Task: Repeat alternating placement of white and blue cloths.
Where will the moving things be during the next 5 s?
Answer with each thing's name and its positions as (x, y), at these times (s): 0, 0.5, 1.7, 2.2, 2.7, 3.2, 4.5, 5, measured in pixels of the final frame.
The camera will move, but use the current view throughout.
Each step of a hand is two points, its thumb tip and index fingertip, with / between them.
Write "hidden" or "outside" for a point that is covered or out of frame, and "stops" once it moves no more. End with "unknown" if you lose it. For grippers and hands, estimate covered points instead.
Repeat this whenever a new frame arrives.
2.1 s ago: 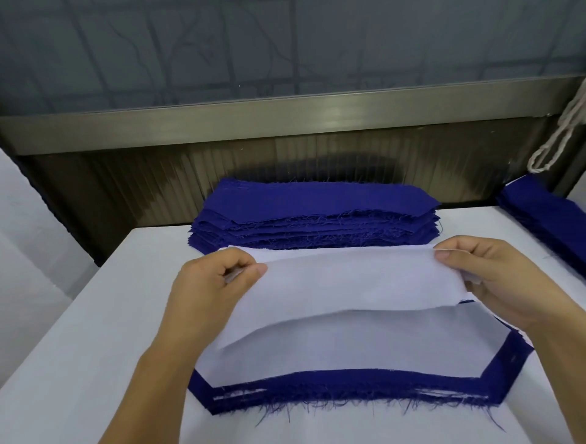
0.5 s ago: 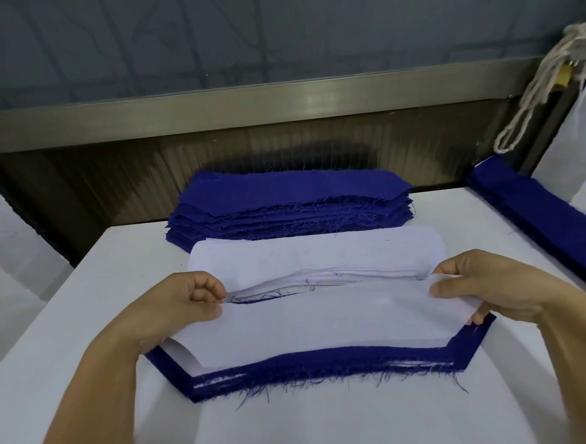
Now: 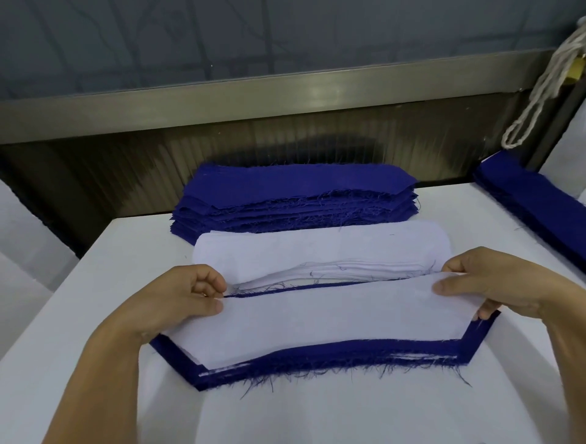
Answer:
blue cloth piece: (300, 181) (300, 181) (300, 181) (300, 181) (300, 181) (300, 181) (305, 178) (301, 155)
left hand: (222, 310)/(227, 294) (202, 307)/(214, 298) (207, 310)/(213, 301) (278, 321)/(278, 309) (251, 247)/(258, 245) (254, 200)/(258, 188) (248, 194)/(255, 190) (206, 153)/(217, 139)
right hand: (435, 292)/(439, 300) (440, 286)/(451, 296) (460, 271)/(470, 269) (361, 298)/(373, 303) (386, 226)/(390, 231) (368, 185)/(362, 187) (367, 177)/(357, 183) (393, 138)/(384, 135)

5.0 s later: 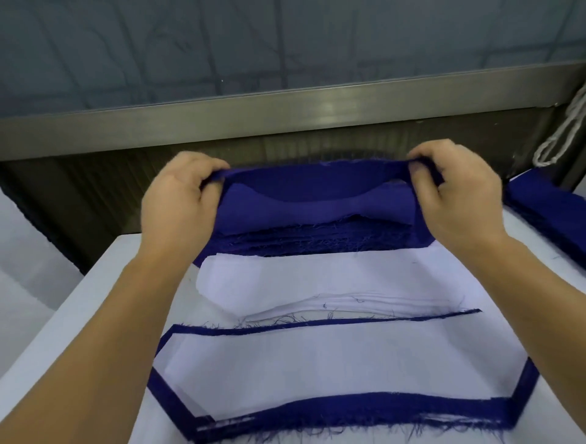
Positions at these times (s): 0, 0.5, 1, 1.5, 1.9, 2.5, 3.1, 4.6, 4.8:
blue cloth piece: (316, 179) (337, 370) (342, 350) (336, 381) (333, 384) (343, 396) (349, 411) (340, 416) (340, 416)
white cloth piece: (334, 274) (334, 274) (334, 274) (334, 274) (334, 274) (334, 274) (334, 274) (338, 275) (336, 291)
left hand: (212, 175)/(225, 160) (233, 345)/(242, 342) (224, 319)/(232, 313) (196, 405)/(222, 383) (201, 410)/(219, 389) (207, 412)/(218, 403) (236, 377)/(233, 390) (255, 278)/(264, 273) (242, 279)/(254, 285)
right hand: (420, 160)/(409, 157) (421, 322)/(413, 322) (440, 309)/(435, 314) (497, 387)/(458, 370) (490, 394)/(462, 370) (498, 387)/(459, 375) (495, 342)/(501, 365) (416, 272)/(407, 269) (421, 277)/(416, 279)

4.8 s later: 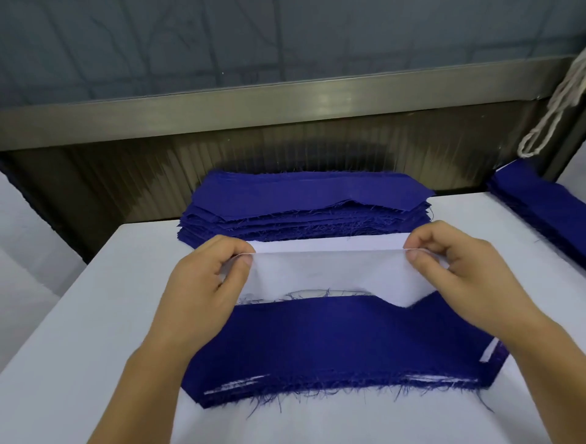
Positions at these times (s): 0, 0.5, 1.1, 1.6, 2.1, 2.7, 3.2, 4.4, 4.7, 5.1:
white cloth piece: (331, 265) (329, 248) (328, 322) (332, 325) (333, 331) stops
white cloth piece: hidden (338, 269) (338, 269) (338, 269) (338, 269) (338, 269) (332, 261) (331, 331) (329, 337) (315, 283)
left hand: (245, 255)/(256, 259) (238, 249)/(244, 251) (234, 356)/(244, 363) (238, 369)/(247, 374) (245, 371)/(243, 373) (255, 319)/(259, 315) (282, 287)/(279, 264) (246, 305)/(258, 312) (236, 321)/(244, 325) (204, 310)/(214, 299)
right hand: (408, 252)/(404, 253) (424, 238)/(412, 241) (422, 333)/(417, 341) (421, 341)/(416, 345) (418, 352)/(433, 359) (424, 293)/(426, 301) (378, 269)/(370, 259) (407, 295)/(406, 300) (411, 306)/(409, 311) (441, 273)/(419, 268)

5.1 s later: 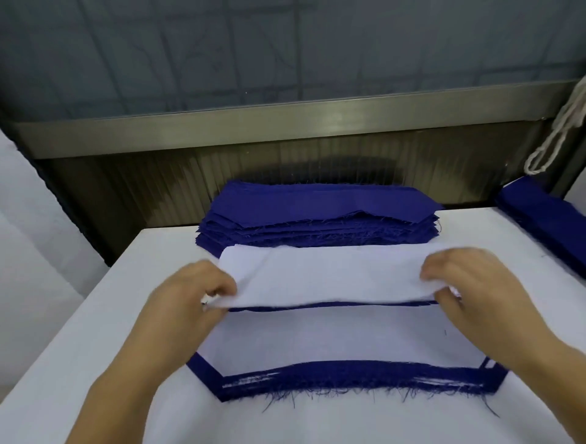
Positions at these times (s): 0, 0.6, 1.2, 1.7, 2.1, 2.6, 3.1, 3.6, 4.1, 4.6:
white cloth piece: (331, 284) (340, 327) (340, 331) (339, 333) (346, 343) stops
blue cloth piece: (323, 200) (323, 200) (323, 200) (323, 200) (323, 200) (326, 199) (329, 198) (329, 185) (331, 275) (335, 302)
left hand: (225, 308)/(235, 298) (230, 350)/(256, 346) (280, 340)/(292, 323) (231, 335)/(248, 329) (268, 238)/(269, 219) (273, 212)/(276, 209) (277, 205)/(280, 209) (265, 184)/(272, 179) (237, 251)/(254, 250) (248, 290)/(252, 292)
right hand: (448, 281)/(427, 276) (452, 341)/(438, 336) (404, 327)/(395, 322) (443, 329)/(440, 333) (392, 232)/(388, 214) (388, 210)/(383, 209) (382, 194)/(383, 207) (393, 174)/(386, 173) (412, 247)/(405, 248) (415, 278)/(411, 282)

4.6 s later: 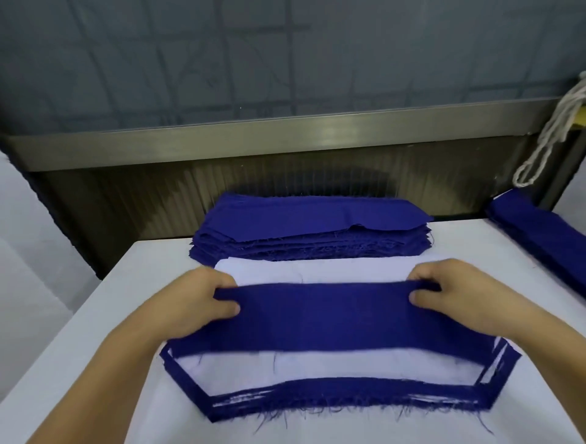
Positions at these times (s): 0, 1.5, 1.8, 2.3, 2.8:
blue cloth piece: (328, 317) (334, 350) (337, 352) (336, 359) (337, 360)
left hand: (240, 305)/(244, 307) (204, 404)/(236, 370) (251, 391)/(247, 366) (315, 363)/(311, 310) (259, 369)/(248, 312)
right hand: (408, 292)/(404, 296) (497, 370)/(453, 341) (482, 370)/(461, 356) (360, 347)/(348, 309) (428, 369)/(418, 309)

